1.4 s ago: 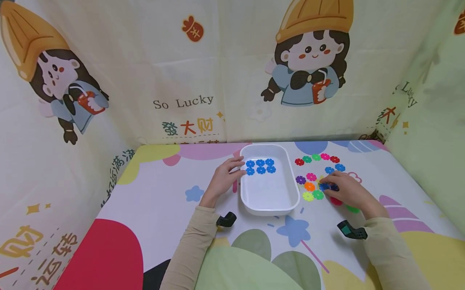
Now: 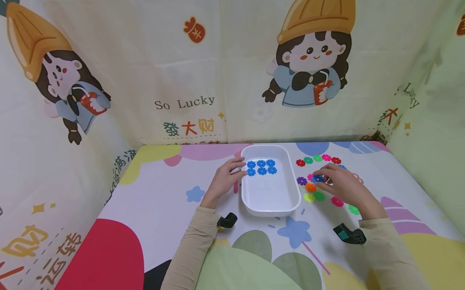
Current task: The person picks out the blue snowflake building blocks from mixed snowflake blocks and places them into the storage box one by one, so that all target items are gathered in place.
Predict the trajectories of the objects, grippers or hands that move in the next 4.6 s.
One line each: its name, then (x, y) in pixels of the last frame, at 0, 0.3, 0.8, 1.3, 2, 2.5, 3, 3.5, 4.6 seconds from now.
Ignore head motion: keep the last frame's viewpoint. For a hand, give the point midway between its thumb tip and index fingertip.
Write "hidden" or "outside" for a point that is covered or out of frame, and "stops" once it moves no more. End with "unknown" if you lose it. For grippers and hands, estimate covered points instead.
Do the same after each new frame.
blue snowflake block: (318, 179) (311, 175) (288, 171) (268, 160) (252, 173) (252, 180) stops
right hand: (317, 184) (310, 180) (288, 176) (267, 163) (253, 175) (250, 181) (250, 183) (250, 183) (251, 180)

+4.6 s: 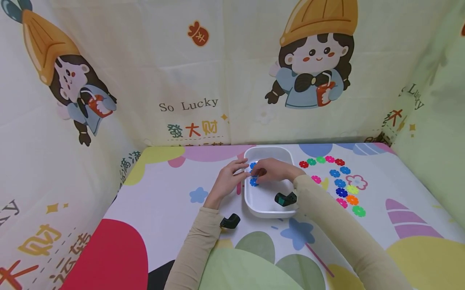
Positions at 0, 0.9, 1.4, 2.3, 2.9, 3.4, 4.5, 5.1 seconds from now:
right hand: (254, 180) (301, 168) (335, 177) (337, 185) stops

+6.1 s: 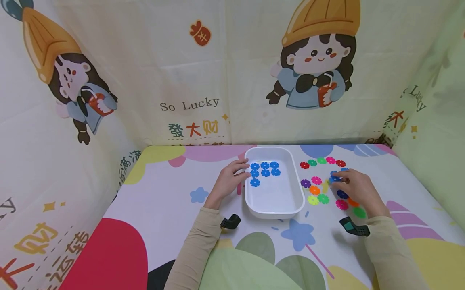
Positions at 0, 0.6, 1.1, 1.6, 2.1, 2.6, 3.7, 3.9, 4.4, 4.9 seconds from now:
blue snowflake block: (335, 180) (328, 173) (318, 168) (299, 158) (277, 154) (266, 163) (265, 176) (265, 178) stops
right hand: (334, 182) (328, 176) (319, 171) (299, 161) (275, 157) (265, 164) (263, 179) (263, 181) stops

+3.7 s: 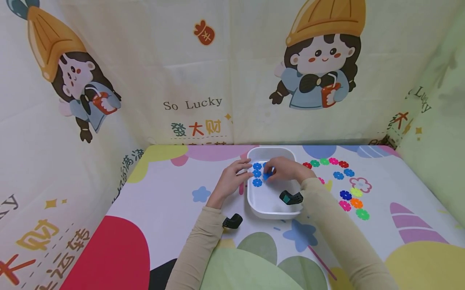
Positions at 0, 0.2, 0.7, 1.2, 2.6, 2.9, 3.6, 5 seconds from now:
right hand: (265, 179) (265, 182) (265, 183) (265, 184) (265, 184) (265, 184) (265, 184) (275, 169)

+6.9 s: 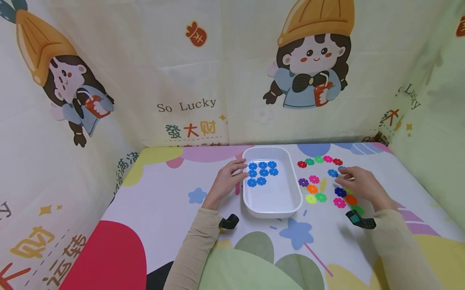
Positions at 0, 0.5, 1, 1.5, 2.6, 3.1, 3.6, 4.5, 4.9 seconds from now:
blue snowflake block: (333, 173) (332, 173) (329, 173) (329, 174) (328, 176) (329, 176) (328, 176) (302, 158) (285, 157)
right hand: (339, 178) (335, 177) (332, 178) (332, 177) (329, 179) (328, 180) (328, 179) (301, 162) (285, 160)

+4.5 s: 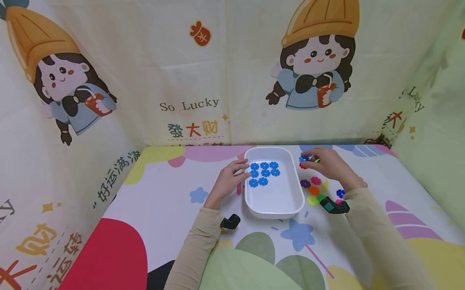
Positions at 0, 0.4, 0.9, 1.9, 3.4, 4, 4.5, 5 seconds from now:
blue snowflake block: (304, 159) (288, 157) (274, 159) (272, 170) (273, 180) stops
right hand: (303, 162) (288, 160) (273, 162) (268, 177) (272, 183) (274, 183) (274, 183) (279, 166)

